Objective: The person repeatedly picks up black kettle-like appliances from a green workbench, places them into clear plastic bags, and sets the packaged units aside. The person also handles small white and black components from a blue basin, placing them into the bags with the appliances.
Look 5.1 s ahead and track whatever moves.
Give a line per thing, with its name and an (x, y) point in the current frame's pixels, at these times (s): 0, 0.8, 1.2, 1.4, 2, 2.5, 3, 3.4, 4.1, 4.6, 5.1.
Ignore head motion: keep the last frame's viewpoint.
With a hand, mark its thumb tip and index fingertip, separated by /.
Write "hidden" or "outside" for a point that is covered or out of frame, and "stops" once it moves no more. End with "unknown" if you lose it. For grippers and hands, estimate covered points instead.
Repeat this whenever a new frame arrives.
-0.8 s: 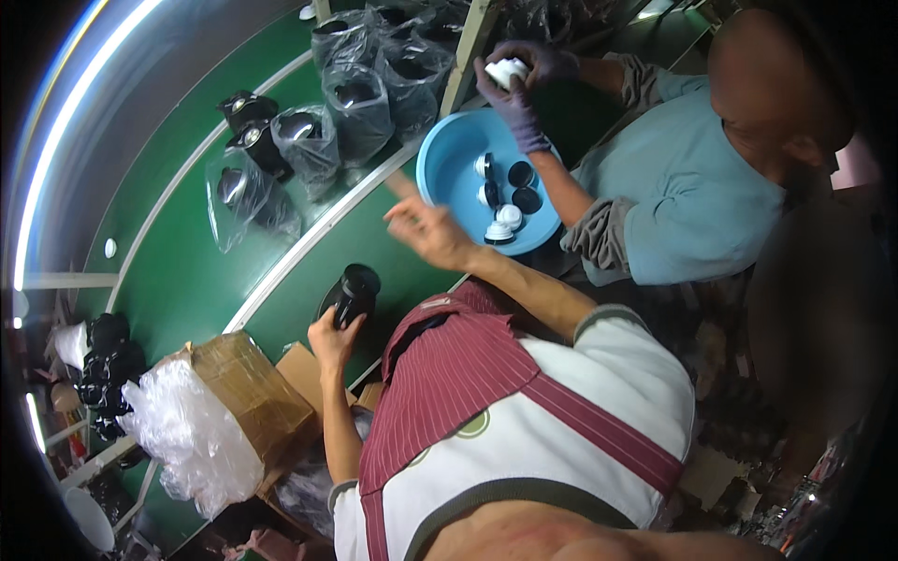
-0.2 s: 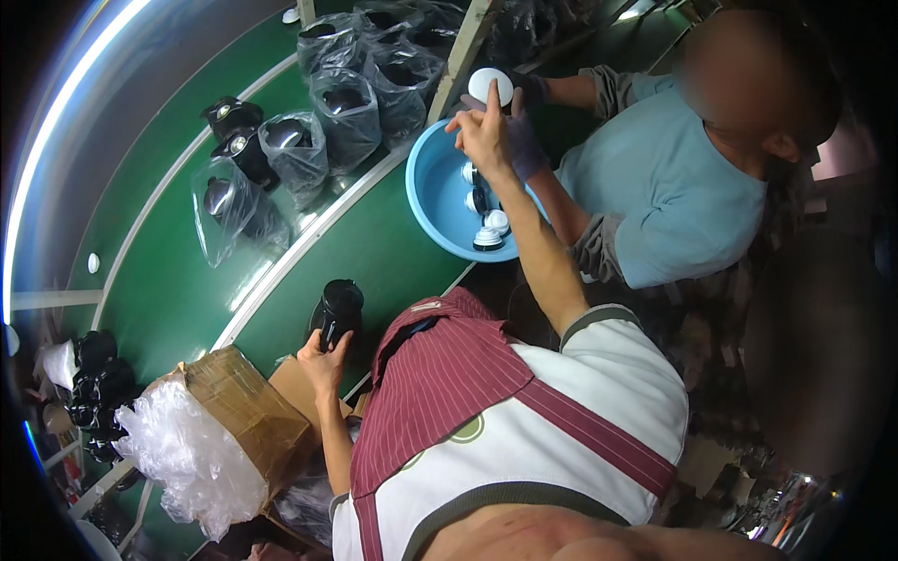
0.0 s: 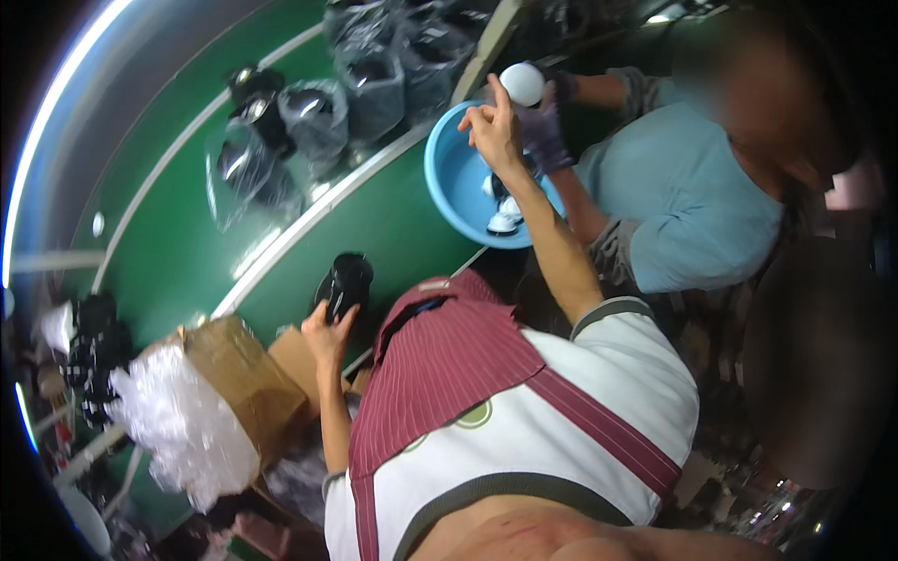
glossy black kettle: (342, 290) (347, 296) (355, 293) (349, 291) (328, 263) (353, 263) (399, 241) (388, 258) (313, 295) (363, 192) (430, 156)
clear plastic bag: hidden hidden hidden hidden hidden (156, 356) (309, 277) (319, 285) (284, 305) (368, 185) (427, 151)
left hand: (356, 304)/(337, 311) (373, 299)/(358, 296) (386, 298)/(371, 294) (380, 291)/(364, 283) (372, 272)/(356, 268) (188, 361)/(176, 371) (346, 293)/(309, 287) (312, 269)/(316, 266) (329, 283)/(332, 273) (446, 295)/(467, 241) (523, 30)/outside
right hand: (468, 118)/(486, 90) (396, 264)/(361, 267) (386, 243)/(419, 275) (386, 272)/(372, 239) (347, 230)/(367, 211) (373, 248)/(382, 219) (430, 233)/(447, 217) (432, 236)/(420, 236) (354, 294)/(353, 265) (418, 220)/(404, 210) (477, 192)/(481, 176)

